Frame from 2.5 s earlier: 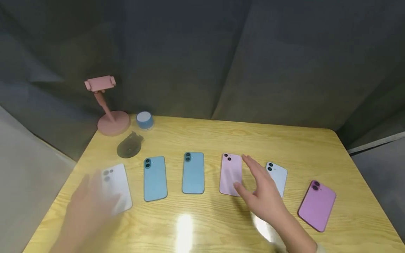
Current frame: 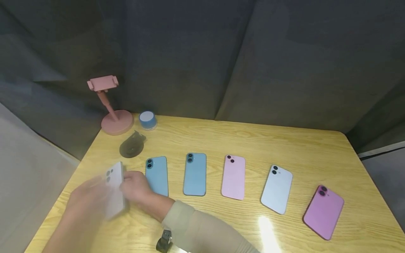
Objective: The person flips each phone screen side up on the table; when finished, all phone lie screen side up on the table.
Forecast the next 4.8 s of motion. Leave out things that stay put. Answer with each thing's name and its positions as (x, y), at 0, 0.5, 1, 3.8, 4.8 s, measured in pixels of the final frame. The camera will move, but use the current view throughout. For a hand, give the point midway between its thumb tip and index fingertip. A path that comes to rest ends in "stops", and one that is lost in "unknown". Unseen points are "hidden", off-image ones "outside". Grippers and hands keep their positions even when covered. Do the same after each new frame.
right hand: (129, 181) (116, 176) (116, 176) (159, 169) (170, 170)

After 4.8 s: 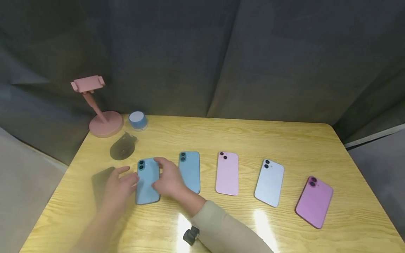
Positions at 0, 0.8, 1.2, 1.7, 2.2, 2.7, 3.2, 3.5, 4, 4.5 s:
teal phone: (148, 181) (142, 178) (138, 172) (143, 176) (145, 178) stops
left hand: (141, 170) (147, 170) (142, 164) (139, 168) (142, 170) (144, 171) (142, 169) (144, 169) (168, 166) (183, 165)
right hand: (163, 170) (153, 165) (147, 164) (159, 166) (163, 170) (163, 171) (163, 170) (165, 170) (194, 164) (205, 163)

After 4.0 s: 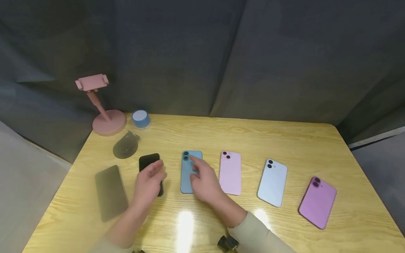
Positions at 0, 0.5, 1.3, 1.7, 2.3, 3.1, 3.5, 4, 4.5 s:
teal phone: (192, 172) (192, 172) (189, 171) (186, 167) (185, 168) (189, 171) stops
left hand: (172, 165) (186, 165) (190, 164) (194, 162) (184, 159) (186, 166) (185, 169) (183, 166) (182, 166)
right hand: (197, 163) (208, 163) (207, 164) (194, 165) (202, 165) stops

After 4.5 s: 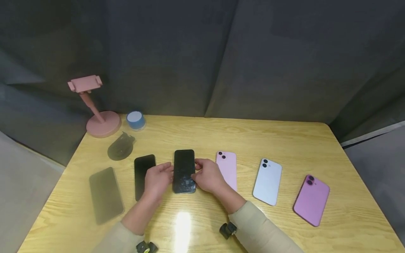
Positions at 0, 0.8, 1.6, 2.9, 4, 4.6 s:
light pink phone: (226, 173) (226, 173) (226, 173) (225, 170) (216, 167) (223, 169)
left hand: (178, 167) (181, 164) (219, 165) (223, 166) (221, 161) (220, 165)
right hand: (199, 166) (208, 168) (241, 167) (242, 165) (225, 170) (237, 166)

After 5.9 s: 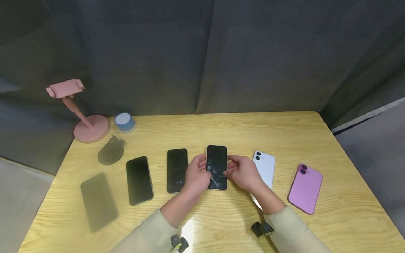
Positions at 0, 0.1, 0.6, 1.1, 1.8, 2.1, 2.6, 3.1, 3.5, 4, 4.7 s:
white phone with two lenses: (262, 174) (262, 174) (262, 174) (262, 174) (262, 174) (261, 174) (262, 171) (255, 167) (260, 169) (258, 171) (256, 171)
left hand: (213, 163) (213, 163) (214, 163) (219, 161) (260, 164) (262, 164) (264, 166) (261, 163) (256, 165) (256, 167) (260, 168)
right hand: (232, 163) (231, 163) (232, 163) (251, 163) (280, 167) (282, 165) (277, 164) (264, 169) (273, 168) (271, 170) (270, 172)

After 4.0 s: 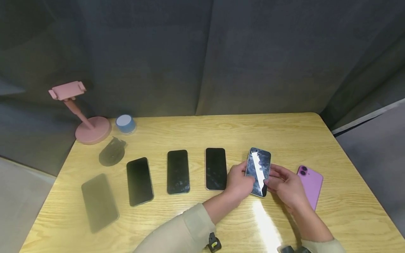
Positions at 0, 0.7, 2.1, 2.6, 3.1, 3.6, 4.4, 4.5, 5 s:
purple phone: (307, 190) (307, 190) (306, 190) (307, 188) (309, 185) (305, 180) (302, 185) stops
left hand: (256, 168) (260, 169) (313, 183) (311, 181) (312, 184) (311, 174) (301, 179) (300, 179) (296, 178)
right hand: (271, 171) (270, 173) (331, 186) (320, 187) unknown

